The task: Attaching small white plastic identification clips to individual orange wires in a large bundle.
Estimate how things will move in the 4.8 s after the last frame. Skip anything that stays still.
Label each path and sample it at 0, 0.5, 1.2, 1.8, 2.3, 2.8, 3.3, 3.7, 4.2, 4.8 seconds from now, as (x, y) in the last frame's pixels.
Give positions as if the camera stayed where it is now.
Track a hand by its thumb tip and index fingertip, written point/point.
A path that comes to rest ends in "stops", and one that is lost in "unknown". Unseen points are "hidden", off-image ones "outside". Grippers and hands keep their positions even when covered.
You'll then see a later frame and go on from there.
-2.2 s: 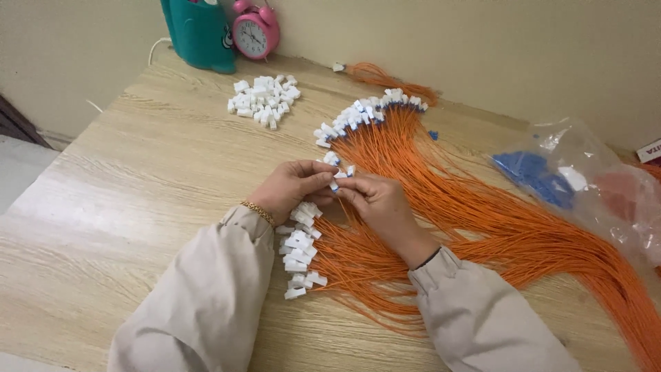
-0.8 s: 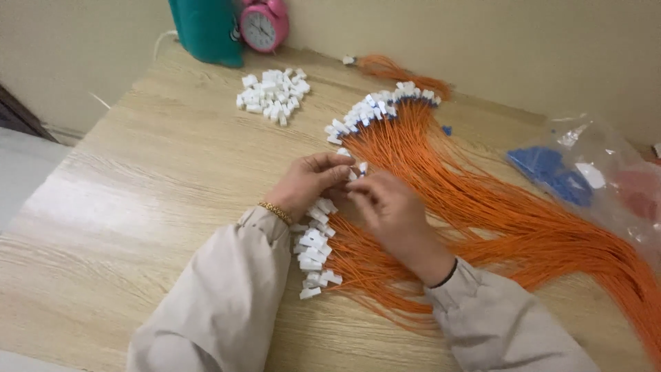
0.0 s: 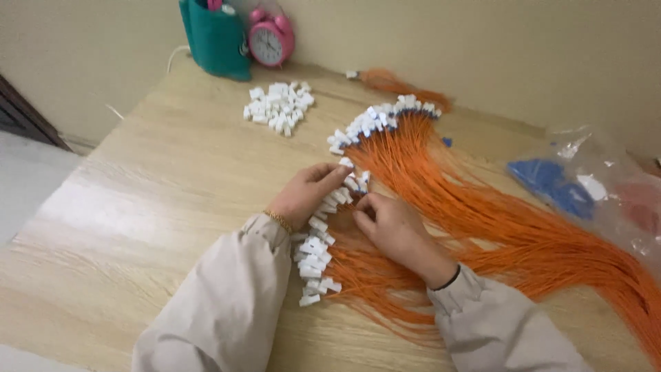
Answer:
small blue plastic clip: (447, 142) (447, 142) (447, 142) (452, 144) (442, 152) (367, 198) stops
left hand: (351, 167)/(351, 170) (352, 189)/(349, 182) (353, 189)/(353, 184) (355, 191)/(355, 186) (354, 187)/(356, 182) (352, 185)/(355, 180) (351, 189)/(358, 180) stops
right hand: (355, 214)/(356, 210) (356, 209)/(358, 206) (456, 148)/(458, 144) (454, 147)/(455, 145) (439, 157)/(444, 150) (363, 202)/(367, 191) (365, 201)/(365, 196) (367, 198)/(366, 194) stops

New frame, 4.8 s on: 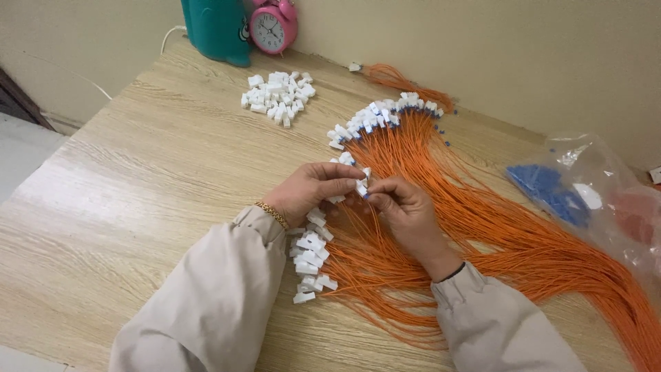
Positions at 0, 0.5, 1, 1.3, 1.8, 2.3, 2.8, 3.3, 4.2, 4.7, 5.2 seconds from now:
right hand: (370, 193)/(367, 192) (368, 193)/(367, 189) (366, 193)/(363, 188) (364, 194)/(365, 189) (362, 193)/(362, 190) (364, 195)/(358, 186) (362, 195)/(359, 187) (365, 193)/(359, 188) (357, 199)/(354, 189) (436, 155)/(434, 145) (450, 145)/(452, 143)

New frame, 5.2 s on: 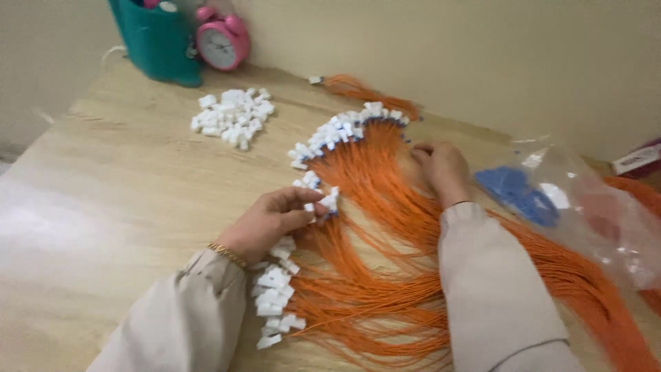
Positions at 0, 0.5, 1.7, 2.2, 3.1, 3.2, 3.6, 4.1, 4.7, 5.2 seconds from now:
small blue plastic clip: (413, 151) hidden (321, 232) (317, 238) (316, 238) (316, 241) (315, 245) (313, 245) hidden hidden
right hand: (414, 154)/(417, 150) (415, 158)/(417, 156) (330, 225)/(329, 214) (325, 229)/(322, 223) (322, 231)/(323, 213) (324, 231)/(325, 211) (320, 232)/(319, 210) (322, 231)/(320, 205) (328, 225)/(330, 192) (422, 146)/(421, 139)

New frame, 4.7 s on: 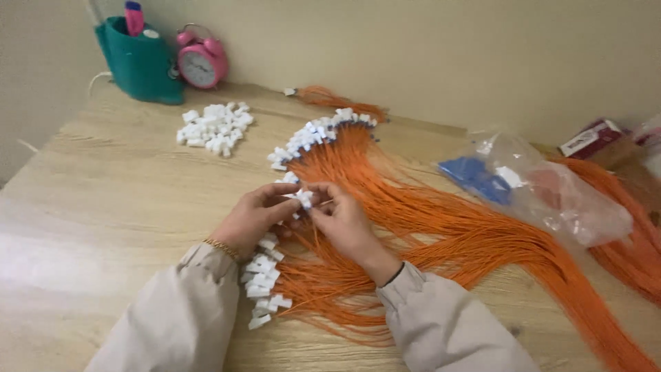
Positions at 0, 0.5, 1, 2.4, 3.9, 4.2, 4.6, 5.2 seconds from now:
small blue plastic clip: (377, 141) (377, 141) (375, 137) (297, 220) (283, 217) stops
right hand: (310, 215)/(309, 186) (391, 144)/(390, 138) (383, 141)/(385, 140) (306, 224)/(306, 209) (304, 216)/(301, 212) (304, 216)/(300, 211) stops

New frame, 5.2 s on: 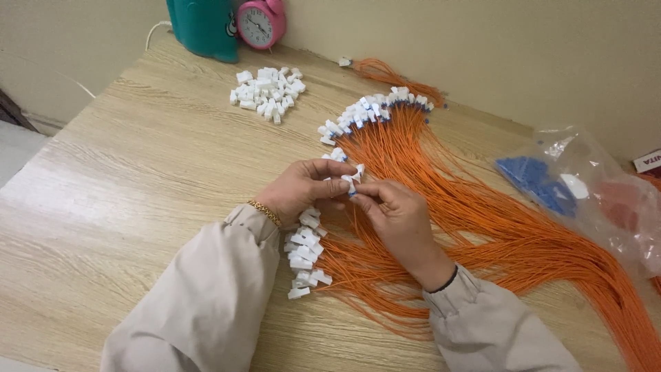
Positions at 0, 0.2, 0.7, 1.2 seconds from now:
left hand: (351, 186)/(356, 170) (352, 183)/(357, 171) (349, 177)/(352, 172) (344, 171)/(347, 165)

